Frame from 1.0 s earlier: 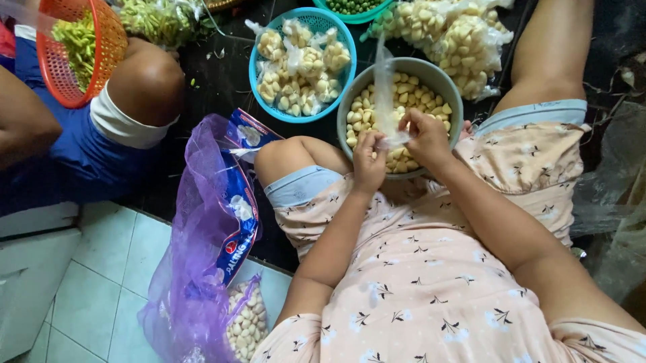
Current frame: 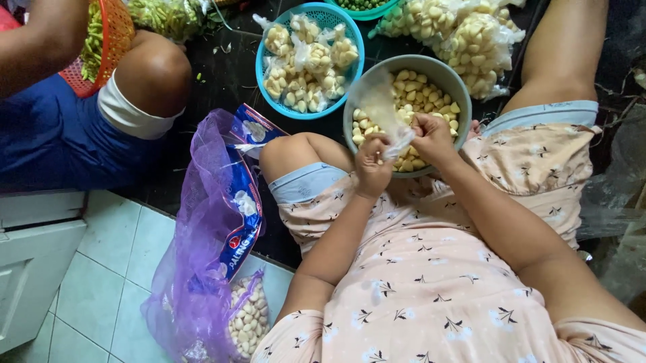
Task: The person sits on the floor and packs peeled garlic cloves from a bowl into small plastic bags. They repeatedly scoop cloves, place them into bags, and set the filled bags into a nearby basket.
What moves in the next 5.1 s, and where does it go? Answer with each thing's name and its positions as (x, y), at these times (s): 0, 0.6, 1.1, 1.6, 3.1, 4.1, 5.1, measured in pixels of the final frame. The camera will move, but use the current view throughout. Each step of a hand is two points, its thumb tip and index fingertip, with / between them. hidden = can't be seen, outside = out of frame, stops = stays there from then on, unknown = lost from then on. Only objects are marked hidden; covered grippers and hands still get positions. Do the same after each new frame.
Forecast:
small clear plastic bag: (384, 113) (388, 121) (398, 139) (398, 142) (329, 127) (356, 122) (396, 126)
handful of peeled garlic cloves: hidden hidden hidden hidden hidden (400, 107) (418, 98)
left hand: (397, 148)/(391, 152) (399, 147)/(390, 136) (398, 151)/(393, 135) (396, 147)/(386, 134) (329, 146)/(338, 138) (359, 139)/(359, 135) (386, 140)/(394, 136)
right hand: (402, 132)/(416, 135) (407, 136)/(402, 124) (406, 131)/(405, 120) (404, 136)/(402, 119) (352, 127)/(359, 107) (396, 100)/(388, 99) (419, 84)/(412, 85)

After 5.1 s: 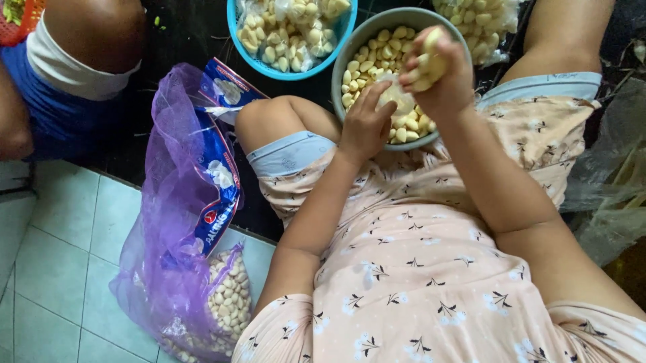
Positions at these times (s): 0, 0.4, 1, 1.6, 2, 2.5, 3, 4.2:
small clear plastic bag: (395, 96) (394, 101) (393, 96) (389, 100) (377, 109) (359, 85) (360, 85) (383, 94)
handful of peeled garlic cloves: (427, 65) (404, 74) (420, 59) (403, 77) (384, 83) (361, 89) (361, 89) hidden
handful of peeled garlic cloves: hidden hidden hidden hidden hidden hidden (409, 95) (407, 69)
left hand: (383, 111)/(392, 108) (390, 115)/(397, 105) (388, 112)/(397, 104) (396, 116)/(403, 111) (392, 113)/(398, 109) (365, 104)/(369, 103) (367, 103)/(370, 102) (388, 116)/(395, 113)
right hand: (430, 48)/(420, 48) (407, 59)/(403, 62) (414, 63)/(409, 66) (391, 79)/(393, 74) (382, 97)/(369, 87) (393, 137)/(396, 85) (395, 98)/(405, 84) (420, 44)/(396, 59)

